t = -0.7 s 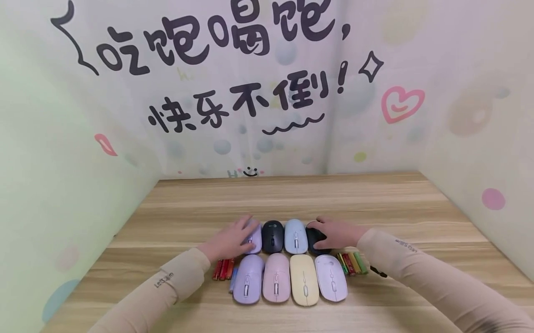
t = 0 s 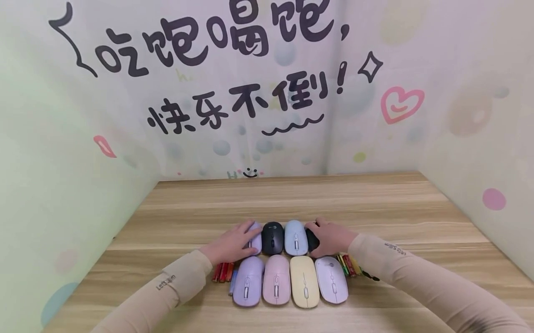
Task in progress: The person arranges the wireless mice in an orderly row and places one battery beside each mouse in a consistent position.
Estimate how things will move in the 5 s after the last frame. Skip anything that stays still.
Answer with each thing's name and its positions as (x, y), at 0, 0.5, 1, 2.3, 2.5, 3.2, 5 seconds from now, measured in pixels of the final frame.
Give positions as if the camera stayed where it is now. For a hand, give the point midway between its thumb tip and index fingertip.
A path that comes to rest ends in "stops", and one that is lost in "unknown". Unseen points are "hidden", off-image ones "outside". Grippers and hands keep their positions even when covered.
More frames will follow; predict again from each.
black wireless mouse: (315, 240) (321, 213) (329, 197) (334, 197) stops
light blue wireless mouse: (295, 238) (295, 238) (295, 238) (293, 239) (293, 238) (291, 239) (297, 199)
right hand: (306, 240) (318, 213) (324, 198) (288, 238) (288, 239) (286, 239) (293, 199)

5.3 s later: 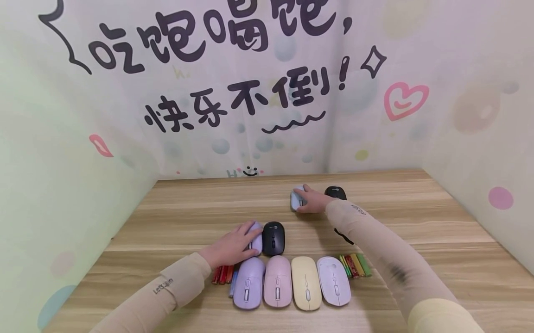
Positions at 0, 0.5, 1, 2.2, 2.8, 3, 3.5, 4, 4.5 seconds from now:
purple wireless mouse: (255, 238) (255, 238) (255, 238) (255, 238) (256, 235) (253, 225) (238, 204) (223, 197) (223, 197)
right hand: (294, 199) (290, 197) (269, 238) stops

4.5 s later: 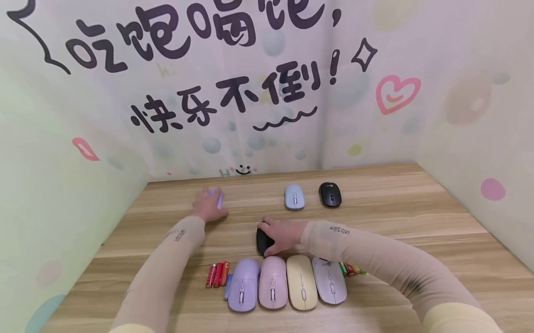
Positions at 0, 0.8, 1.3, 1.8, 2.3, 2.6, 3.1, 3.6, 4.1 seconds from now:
black wireless mouse: (264, 240) (270, 237) (273, 234) (274, 235) (266, 215) (262, 202) (260, 197) stops
left hand: (225, 199) (275, 233) (279, 234) (280, 235) (272, 216) (267, 203) (265, 197) (263, 195) (270, 251)
right hand: (260, 239) (300, 252) (319, 270) (322, 271) (322, 271) (322, 271) (322, 271) (322, 271) (320, 277)

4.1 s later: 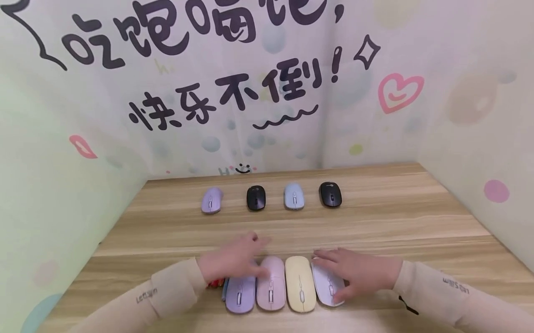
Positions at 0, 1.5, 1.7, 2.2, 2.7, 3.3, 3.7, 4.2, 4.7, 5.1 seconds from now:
white wireless mouse: (328, 281) (333, 232) (337, 227) (340, 232) stops
pale yellow wireless mouse: (300, 283) (300, 283) (300, 283) (300, 283) (300, 283) (300, 283) (298, 286) (295, 287) (296, 274) (293, 246)
left hand: (269, 252) (274, 284) stops
right hand: (319, 279) (327, 230) (332, 224) (334, 228) (335, 233) (323, 230) (294, 282) (291, 288) (292, 273) (290, 247)

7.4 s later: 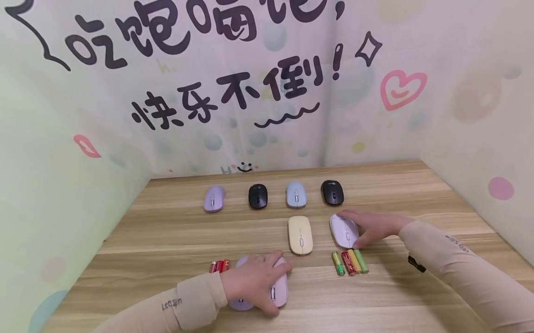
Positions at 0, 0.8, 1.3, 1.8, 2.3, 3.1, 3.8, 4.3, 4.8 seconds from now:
pink wireless mouse: (277, 282) (260, 233) stops
purple wireless mouse: (242, 287) (242, 287) (242, 287) (242, 287) (242, 287) (247, 288) (246, 288) (219, 235) (210, 238)
left hand: (286, 289) (266, 235) (265, 237) (267, 237) (253, 229) (254, 294) (251, 298) (225, 245) (213, 246)

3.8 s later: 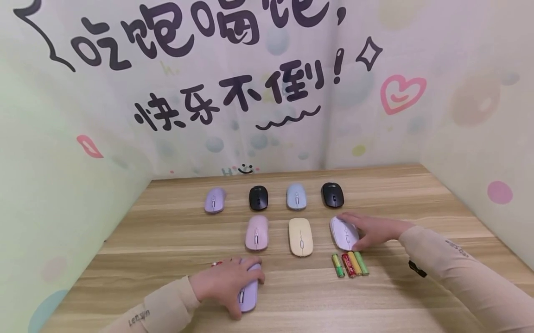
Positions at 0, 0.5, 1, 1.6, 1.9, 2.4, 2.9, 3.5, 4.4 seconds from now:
purple wireless mouse: (248, 287) (221, 235) (212, 239) stops
left hand: (251, 299) (226, 246) (214, 247) (216, 247) (216, 247) (216, 239) (213, 271) (216, 268) unknown

